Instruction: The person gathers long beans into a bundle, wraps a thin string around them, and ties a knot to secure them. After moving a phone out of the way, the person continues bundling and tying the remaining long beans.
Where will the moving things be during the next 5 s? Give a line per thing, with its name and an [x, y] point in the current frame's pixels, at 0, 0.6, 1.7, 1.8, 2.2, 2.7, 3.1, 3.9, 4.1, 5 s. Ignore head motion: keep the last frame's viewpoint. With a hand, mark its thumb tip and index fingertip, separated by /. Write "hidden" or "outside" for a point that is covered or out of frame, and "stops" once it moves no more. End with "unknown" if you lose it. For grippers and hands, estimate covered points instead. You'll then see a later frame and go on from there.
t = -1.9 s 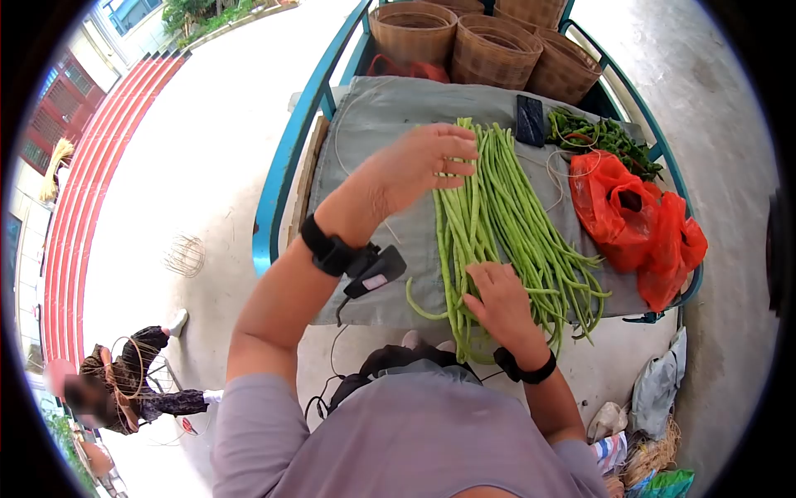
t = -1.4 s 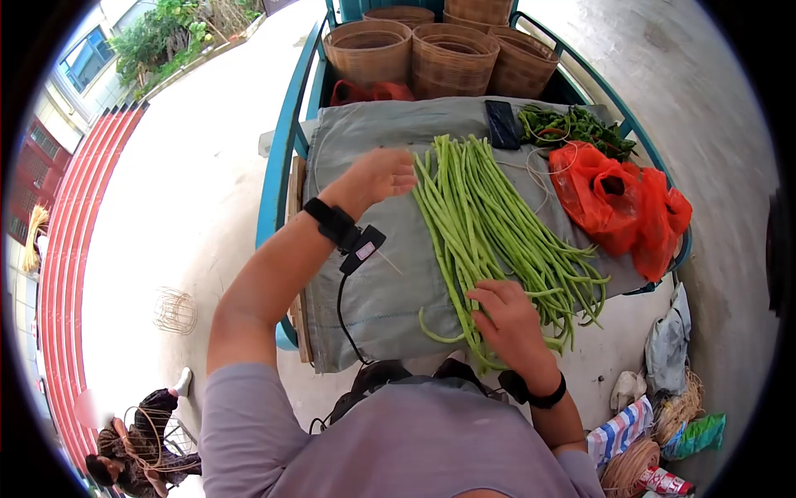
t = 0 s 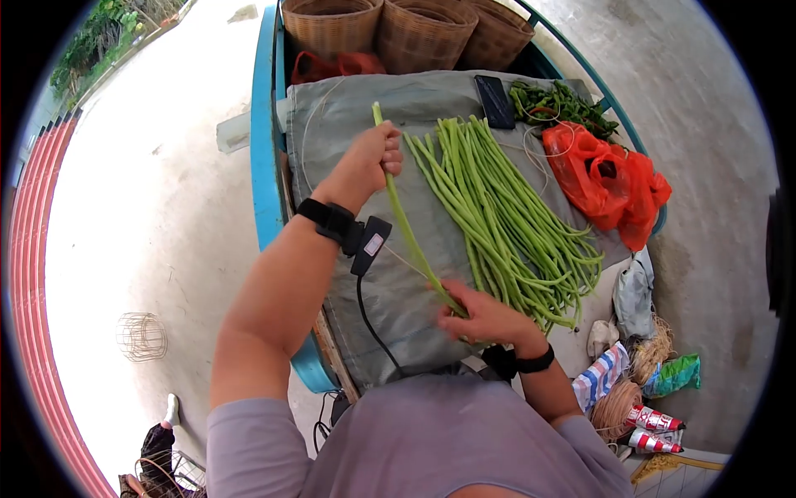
bunch of long green beans: [404, 227] [409, 234] [423, 210] [424, 210] [411, 206] [400, 228] [403, 232] [435, 211] [435, 210] [421, 224]
left hand: [390, 122]/[394, 132] [405, 141]/[413, 150] [430, 137]/[442, 147] [425, 137]/[434, 146] [367, 121]/[373, 128] [392, 139]/[394, 145] [399, 143]/[400, 147] [418, 123]/[432, 123] [418, 119]/[432, 118] [411, 151]/[407, 158]
right hand: [445, 326]/[433, 297] [515, 229]/[522, 218] [436, 198]/[438, 194] [435, 203]/[437, 204] [533, 262]/[539, 268] [471, 195]/[477, 189] [454, 194]/[470, 181] [442, 194]/[453, 187] [448, 183]/[453, 183] [429, 199]/[442, 186]

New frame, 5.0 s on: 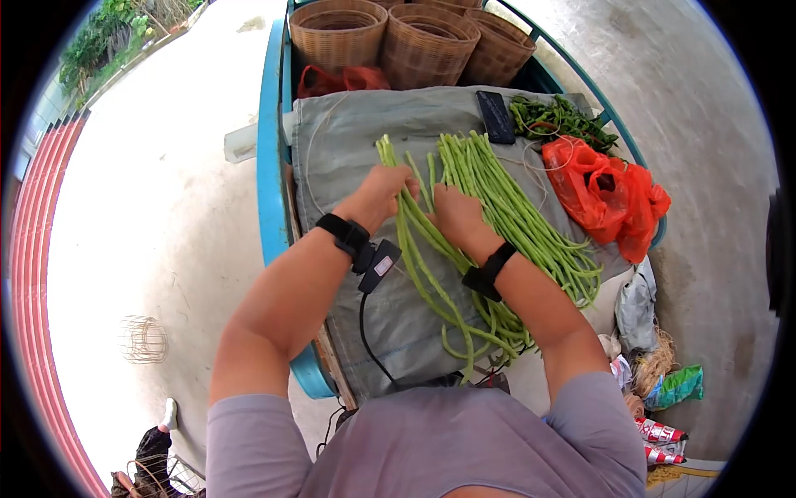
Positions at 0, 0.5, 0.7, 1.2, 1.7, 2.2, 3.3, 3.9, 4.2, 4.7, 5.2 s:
bunch of long green beans: [420, 237] [421, 237] [424, 234] [432, 216] [435, 217] [435, 219] [439, 220] [433, 223] [433, 231] [440, 226] [442, 224]
left hand: [411, 165]/[408, 172] [409, 166]/[401, 170] [409, 162]/[404, 168] [432, 148]/[435, 148] [439, 144]/[434, 141] [442, 149]/[437, 151] [452, 157]/[456, 156] [428, 150]/[431, 157] [427, 155]/[424, 163] [427, 147]/[438, 155] [434, 145]/[441, 156]
right hand: [429, 212]/[441, 200] [430, 217]/[444, 207] [431, 212]/[440, 199] [445, 217]/[451, 189] [449, 222]/[455, 194] [446, 221]/[454, 211] [457, 204]/[461, 202] [476, 205]/[488, 200] [468, 205]/[480, 199] [476, 198]/[483, 191] [457, 206]/[456, 196]

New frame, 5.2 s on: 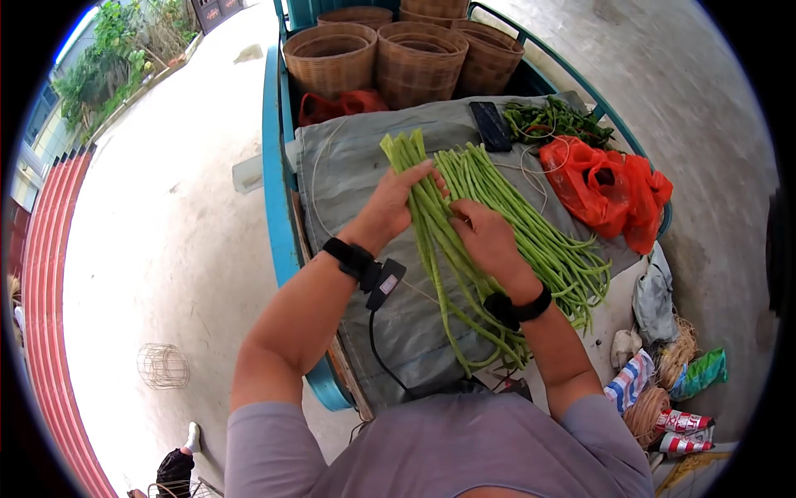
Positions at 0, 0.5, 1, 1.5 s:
left hand: [426, 162]/[434, 172] [427, 159]/[430, 170] [452, 181]/[456, 189] [425, 188]/[419, 194]
right hand: [454, 218]/[453, 209] [426, 251]/[425, 229] [430, 242]/[430, 226] [458, 233]/[469, 228]

